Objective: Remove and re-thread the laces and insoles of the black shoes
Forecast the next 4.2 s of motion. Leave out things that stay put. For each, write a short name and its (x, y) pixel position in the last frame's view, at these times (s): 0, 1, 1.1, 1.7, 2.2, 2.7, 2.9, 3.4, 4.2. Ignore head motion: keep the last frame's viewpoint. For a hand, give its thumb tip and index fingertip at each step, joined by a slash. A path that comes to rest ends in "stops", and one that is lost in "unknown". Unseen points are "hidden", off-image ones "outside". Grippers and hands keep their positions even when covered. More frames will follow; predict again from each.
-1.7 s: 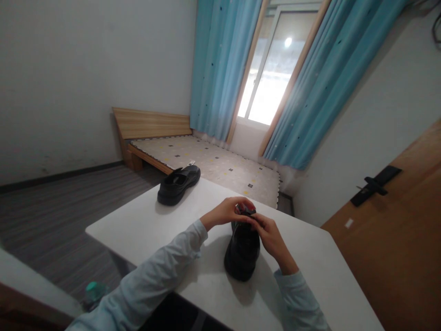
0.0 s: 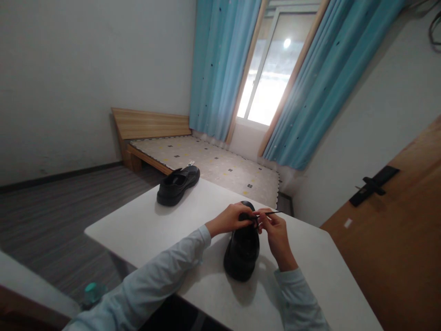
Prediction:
black shoelace: (254, 218) (252, 218) (252, 218) (252, 217) (248, 216) (246, 220) stops
left hand: (252, 224)/(254, 219) (245, 221)/(249, 219) (245, 219)/(248, 217) (251, 204)/(249, 214) (241, 194)/(238, 206) (235, 190)/(232, 201) (236, 191)/(231, 201) (235, 193)/(227, 200) (243, 199)/(235, 202)
right hand: (259, 213)/(254, 214) (264, 212)/(258, 215) (266, 211)/(259, 215) (268, 212)/(261, 216) (270, 211)/(265, 226) (272, 221)/(273, 237) (276, 227)/(278, 244) (276, 235)/(279, 251) (276, 221)/(270, 228)

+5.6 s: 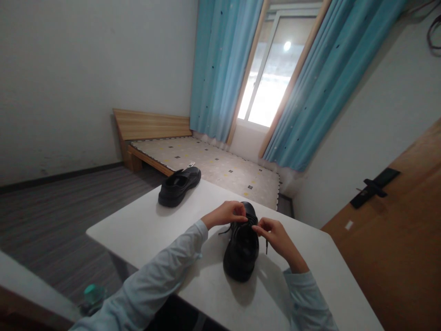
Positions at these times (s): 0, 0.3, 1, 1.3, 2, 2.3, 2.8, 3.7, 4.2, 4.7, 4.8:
left hand: (247, 220)/(245, 218) (248, 220)/(244, 218) (242, 218)/(243, 219) (240, 213)/(241, 217) (245, 210)/(246, 209) (247, 210)/(247, 210) (248, 218)/(247, 216) (247, 221)/(247, 220) (242, 217)/(242, 219) (243, 217)/(239, 219) (246, 218)/(239, 220)
right hand: (251, 227)/(258, 234) (255, 223)/(248, 231) (255, 224)/(248, 217) (254, 222)/(248, 216) (253, 222)/(248, 215) (252, 222)/(248, 216) (249, 221)/(246, 215) (248, 221)/(250, 223) (253, 223)/(254, 226) (253, 225)/(255, 228) (251, 224)/(254, 229)

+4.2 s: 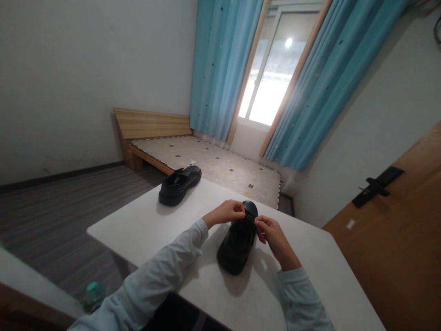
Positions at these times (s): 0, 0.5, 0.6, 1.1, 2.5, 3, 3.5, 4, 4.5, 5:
black leather shoe: (238, 239) (238, 239) (238, 239) (238, 240) (239, 240) (239, 239) (238, 235) (240, 234) (283, 234) (314, 239)
black shoelace: (249, 219) (250, 220) (250, 220) (250, 221) (246, 222) (314, 225) stops
left hand: (243, 216)/(243, 218) (244, 216)/(240, 218) (247, 216)/(240, 219) (246, 218)/(237, 220) (244, 217)/(236, 222) (241, 204)/(236, 211) (238, 209)/(235, 212) stops
right hand: (254, 222)/(255, 224) (254, 224)/(256, 227) (252, 223)/(255, 228) (255, 224)/(259, 231) (255, 230)/(261, 237) (265, 212)/(266, 218) (223, 253)/(233, 248) (232, 252)/(233, 254) (289, 244)/(290, 242) (320, 247)/(323, 246)

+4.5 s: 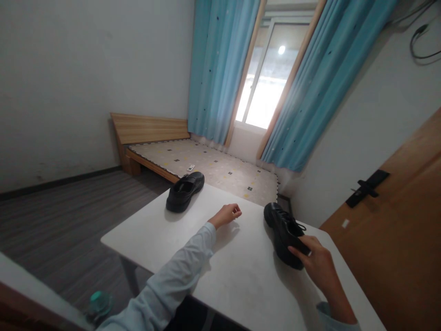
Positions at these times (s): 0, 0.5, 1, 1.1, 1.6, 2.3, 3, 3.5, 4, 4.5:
black leather shoe: (285, 235) (313, 239) (304, 237) (304, 238) (303, 232) (307, 239) stops
black leather shoe: (185, 192) (185, 192) (185, 192) (185, 192) (185, 192) (185, 192) (186, 187) (186, 187) (212, 194) (246, 227)
left hand: (240, 213)/(240, 214) (241, 214)/(241, 215) (241, 215)/(241, 216) (241, 216)/(241, 216) (242, 218)/(241, 218) (235, 213)/(233, 212) (187, 196)/(194, 187) (186, 196)/(190, 193) (210, 205)/(216, 202) (248, 243)/(251, 242)
right hand: (291, 244)/(292, 242) (318, 246)/(321, 245) (303, 244)/(307, 239) (303, 244)/(307, 237) (293, 229)/(294, 227) (251, 238)/(245, 238) (252, 238)/(245, 238) (256, 239)/(247, 237) (252, 237)/(247, 236) (262, 227)/(260, 225)

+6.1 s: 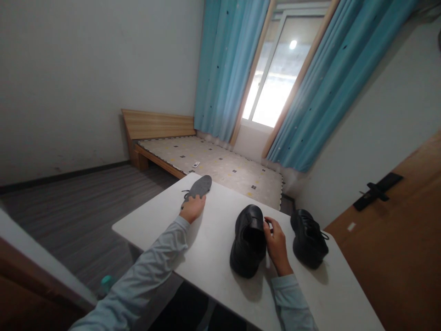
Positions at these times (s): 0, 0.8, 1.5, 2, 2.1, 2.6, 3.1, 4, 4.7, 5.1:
gray insole: (198, 191) (209, 195) (228, 225) (224, 227) (225, 229) (225, 229) (225, 229) (225, 229) (227, 238) (227, 239)
black shoelace: (186, 193) (186, 193) (186, 193) (186, 193) (186, 193) (214, 191) (221, 196) (212, 222) (222, 215) (222, 215)
left hand: (200, 204)/(205, 201) (210, 202)/(213, 199) (233, 245)/(237, 240) (228, 253)/(236, 245) (228, 254)/(236, 244) (217, 202)/(218, 191) (217, 205)/(219, 205) (221, 216)/(218, 214) (240, 207)/(242, 202) (239, 209)/(241, 202)

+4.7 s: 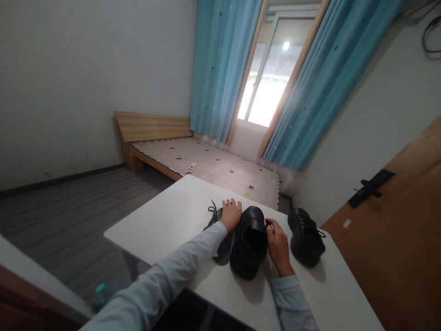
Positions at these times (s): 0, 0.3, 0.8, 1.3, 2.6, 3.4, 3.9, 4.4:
gray insole: (225, 241) (226, 242) (225, 238) (226, 251) (261, 267) (259, 259) (258, 255) (258, 249)
left hand: (238, 209)/(239, 203) (237, 210)/(238, 203) (234, 204)/(238, 205) (243, 209)/(252, 212) (259, 235)/(257, 236) unknown
right hand: (270, 226)/(264, 220) (269, 226)/(265, 220) (269, 226)/(265, 221) (257, 231)/(259, 220) (259, 229)/(259, 222) (263, 230)/(260, 222) (267, 232)/(260, 222) (267, 234)/(259, 221)

